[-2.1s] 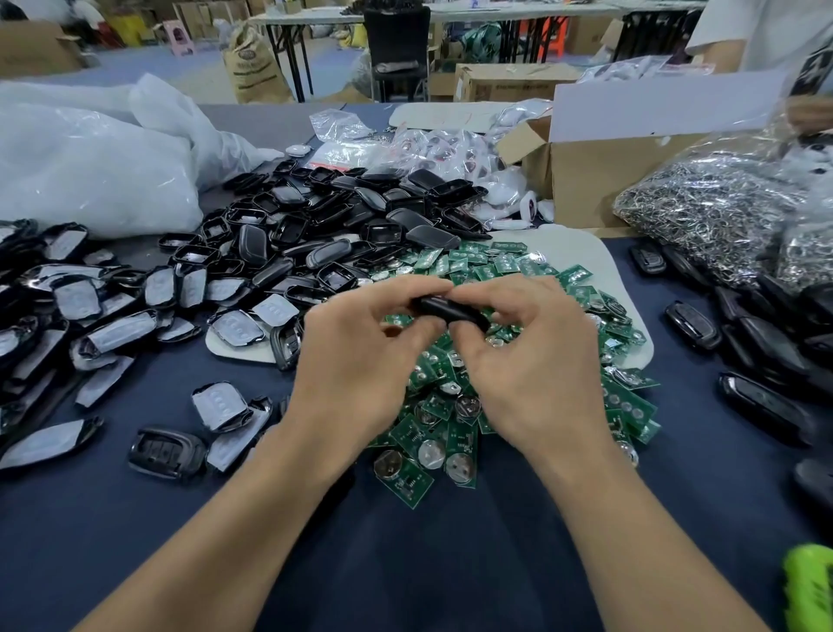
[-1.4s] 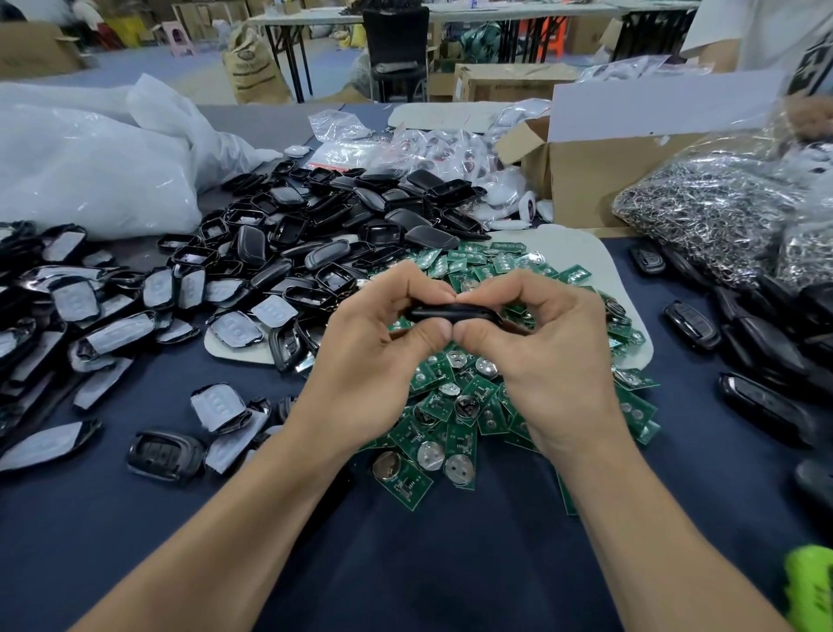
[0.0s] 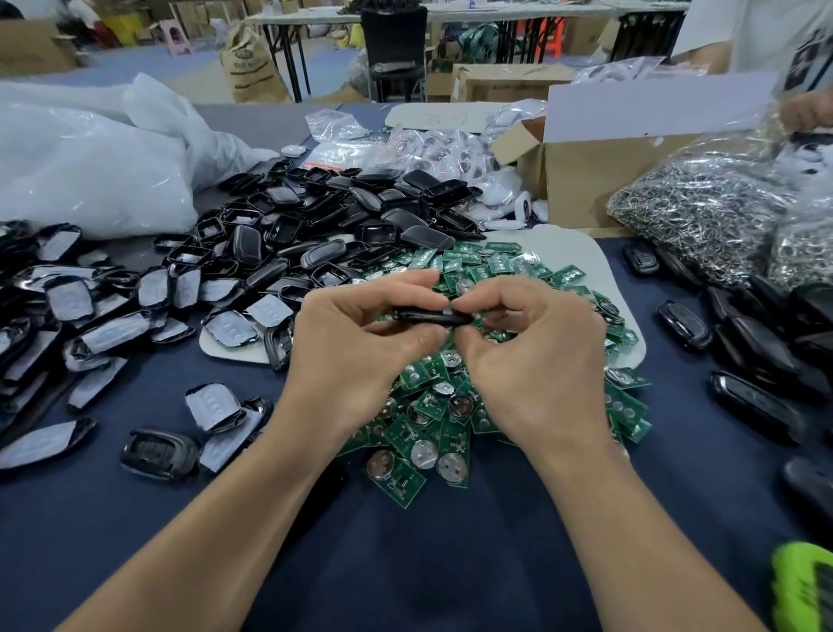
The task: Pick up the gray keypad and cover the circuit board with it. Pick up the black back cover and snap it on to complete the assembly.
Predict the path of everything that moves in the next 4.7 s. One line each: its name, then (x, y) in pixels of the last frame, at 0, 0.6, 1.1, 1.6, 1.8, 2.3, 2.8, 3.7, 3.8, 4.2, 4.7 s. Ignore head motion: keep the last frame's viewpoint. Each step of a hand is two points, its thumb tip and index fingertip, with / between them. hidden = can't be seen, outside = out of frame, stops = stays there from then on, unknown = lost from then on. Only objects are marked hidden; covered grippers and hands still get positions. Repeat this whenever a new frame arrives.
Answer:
green circuit board: hidden hidden hidden hidden hidden hidden hidden hidden hidden (424, 335) (449, 315)
left hand: (445, 338)/(447, 296) (435, 331)/(439, 306) (438, 333)/(441, 303) (438, 334)/(441, 304) (441, 328)/(435, 289) (446, 332)/(439, 308) (444, 324)/(434, 302) (367, 300)/(374, 273) (357, 300)/(365, 274) (329, 278)/(342, 244) (318, 257)/(337, 242)
right hand: (451, 327)/(449, 307) (433, 338)/(450, 322) (439, 332)/(445, 317) (433, 336)/(440, 317) (436, 328)/(446, 311) (441, 334)/(453, 315) (435, 330)/(449, 313) (489, 331)/(489, 280) (483, 331)/(472, 296) (436, 334)/(456, 343) (465, 306)/(466, 302)

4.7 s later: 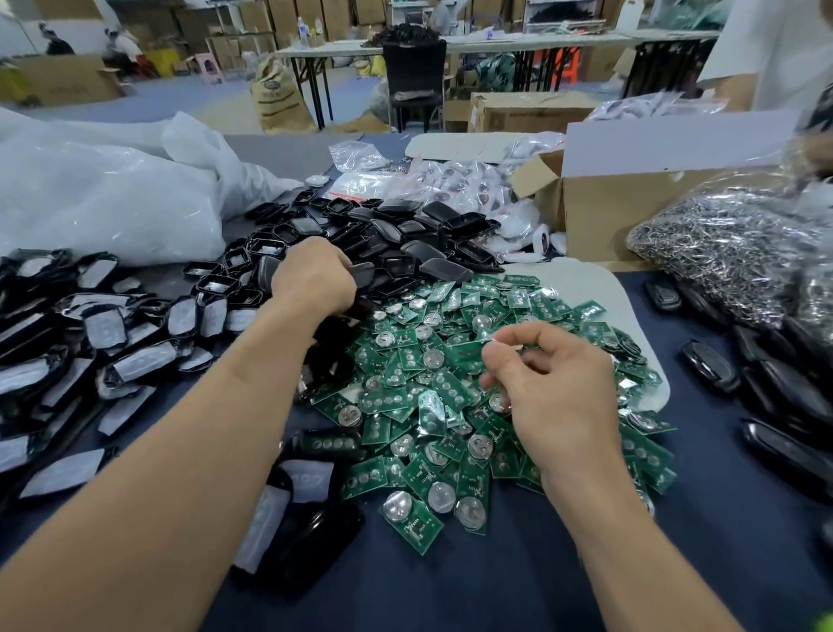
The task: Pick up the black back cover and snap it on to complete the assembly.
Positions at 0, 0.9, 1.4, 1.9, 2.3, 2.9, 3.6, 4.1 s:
black key fob housing: hidden (438, 341) (446, 345) (441, 352) (446, 345) (448, 348) (434, 369) (305, 318)
green circuit board: (469, 353) (489, 329) (472, 343) (458, 356) (457, 355) (457, 358) (362, 323) (305, 301)
left hand: (340, 288)/(357, 272) (428, 360)/(438, 333) (425, 360)/(441, 330) (425, 361)/(433, 346) (430, 364)/(440, 351) (442, 364)/(440, 351) (459, 388)/(466, 369) (306, 318)/(305, 314)
right hand: (484, 344)/(486, 341) (505, 332)/(500, 334) (492, 332)/(486, 335) (480, 336)/(474, 347) (480, 339)/(475, 353) (473, 337)/(473, 352) (456, 358)/(452, 366) (386, 372)/(363, 358)

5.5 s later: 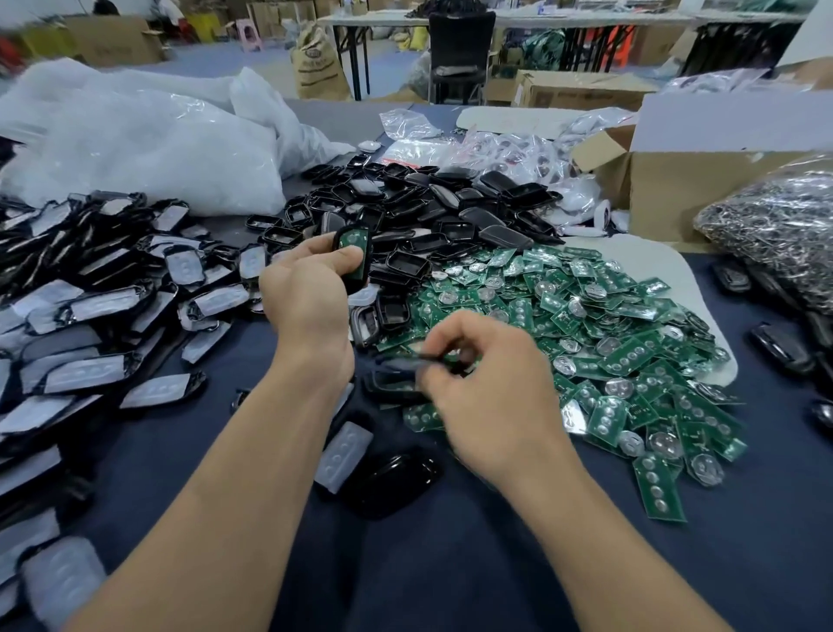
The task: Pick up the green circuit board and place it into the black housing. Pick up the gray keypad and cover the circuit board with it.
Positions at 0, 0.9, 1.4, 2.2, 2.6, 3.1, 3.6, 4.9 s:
black key fob housing: (351, 257) (447, 295) (444, 288) (450, 291) (462, 294) (470, 302) (440, 285) (453, 285)
green circuit board: (351, 244) (448, 297) (446, 286) (453, 291) (463, 290) (471, 303) (440, 282) (454, 284)
black cover with gray keypad: (419, 365) (480, 327) (495, 303) (508, 307) (518, 291) (521, 297) (497, 297) (504, 292)
left hand: (352, 255)/(336, 241) (447, 300)/(458, 291) (480, 302)/(487, 306) (487, 303)/(489, 307) (496, 293)/(511, 309) (505, 319)/(523, 284) (478, 296)/(468, 309) (501, 291)/(468, 332)
right hand: (418, 367)/(426, 363) (494, 333)/(485, 313) (503, 322)/(491, 286) (506, 317)/(498, 305) (517, 309)/(502, 287) (541, 295)/(507, 296) (509, 304)/(504, 299) (487, 321)/(501, 281)

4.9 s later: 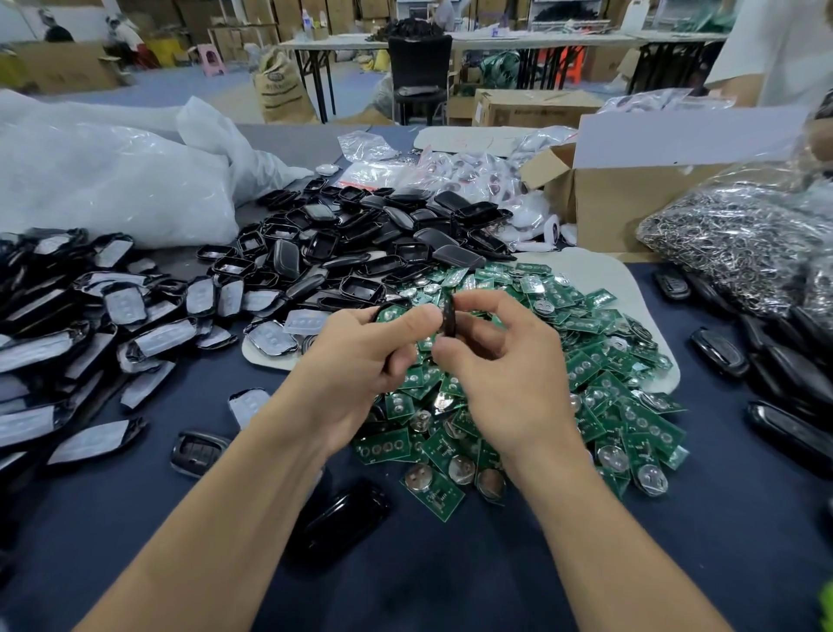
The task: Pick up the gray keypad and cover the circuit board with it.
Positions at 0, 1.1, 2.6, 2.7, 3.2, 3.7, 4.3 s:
black key fob housing: (394, 314) (431, 325) (443, 326) (446, 325) (457, 322) (451, 325) (442, 327)
green circuit board: (394, 313) (433, 320) (446, 321) (449, 319) hidden hidden (443, 323)
black cover with gray keypad: (448, 317) (477, 318) (469, 317) (472, 316) (465, 319) (460, 321) (468, 324)
left hand: (441, 317)/(412, 360) (435, 328)/(421, 314) (444, 334)/(455, 311) (442, 333)/(453, 313) (452, 349)/(450, 307) (450, 363)/(456, 317) (436, 348)/(452, 320)
right hand: (434, 345)/(444, 306) (482, 319)/(470, 298) (451, 334)/(466, 305) (451, 331)/(468, 303) (443, 339)/(461, 307) (443, 342)/(458, 310) (460, 332)/(467, 310)

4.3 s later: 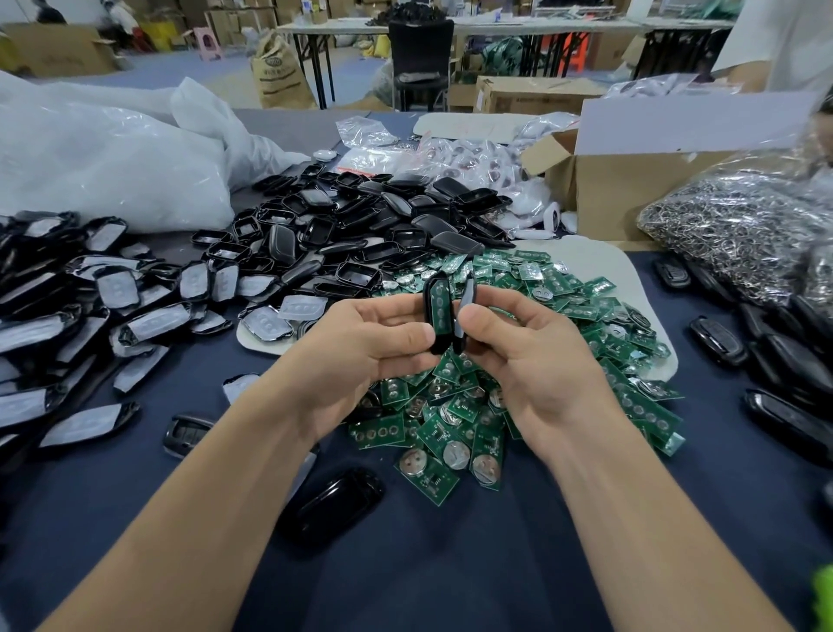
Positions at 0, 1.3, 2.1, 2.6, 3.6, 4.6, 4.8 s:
black cover with gray keypad: (465, 310) (454, 317) (449, 317) (439, 316) (452, 316) (455, 309) (452, 306)
left hand: (433, 334)/(449, 306) (451, 368)/(461, 317) (428, 325)/(443, 291) (433, 315)/(440, 290) (430, 317)/(441, 296) (430, 305)/(433, 287) (432, 310)/(436, 287)
right hand: (456, 318)/(464, 296) (437, 346)/(453, 309) (428, 335)/(434, 295) (423, 346)/(433, 302) (437, 328)/(437, 295) (449, 317)/(442, 287) (449, 315)/(442, 287)

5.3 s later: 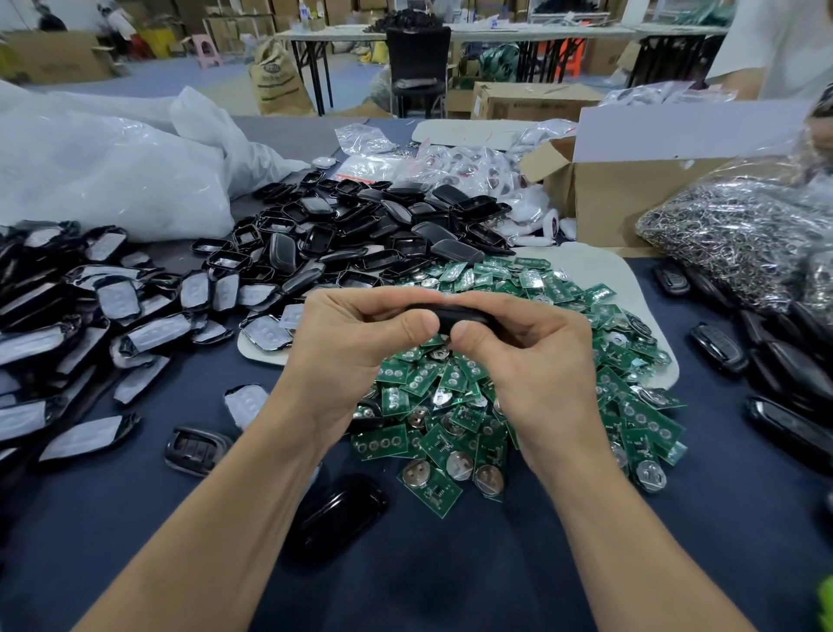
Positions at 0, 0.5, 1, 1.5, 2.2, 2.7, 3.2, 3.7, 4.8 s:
black key fob housing: (452, 318) (454, 319) (455, 319) (432, 326) (437, 325) (436, 335) (451, 341) (452, 332) (448, 315)
black cover with gray keypad: (454, 314) (456, 315) (455, 323) (436, 324) (441, 322) (438, 332) (451, 337) (454, 328) (450, 315)
left hand: (437, 321)/(443, 292) (429, 302)/(438, 289) (450, 327)/(448, 276) (428, 333)/(423, 281) (431, 334)/(431, 288) (415, 298)/(428, 305) (417, 324)/(431, 321) (425, 316)/(441, 308) (434, 304)/(442, 282)
right hand: (452, 328)/(448, 296) (458, 311)/(443, 298) (468, 310)/(443, 326) (430, 355)/(433, 312) (431, 363)/(441, 313) (435, 363)/(435, 312) (451, 359)/(437, 314) (454, 336)/(448, 316) (452, 329)/(446, 307)

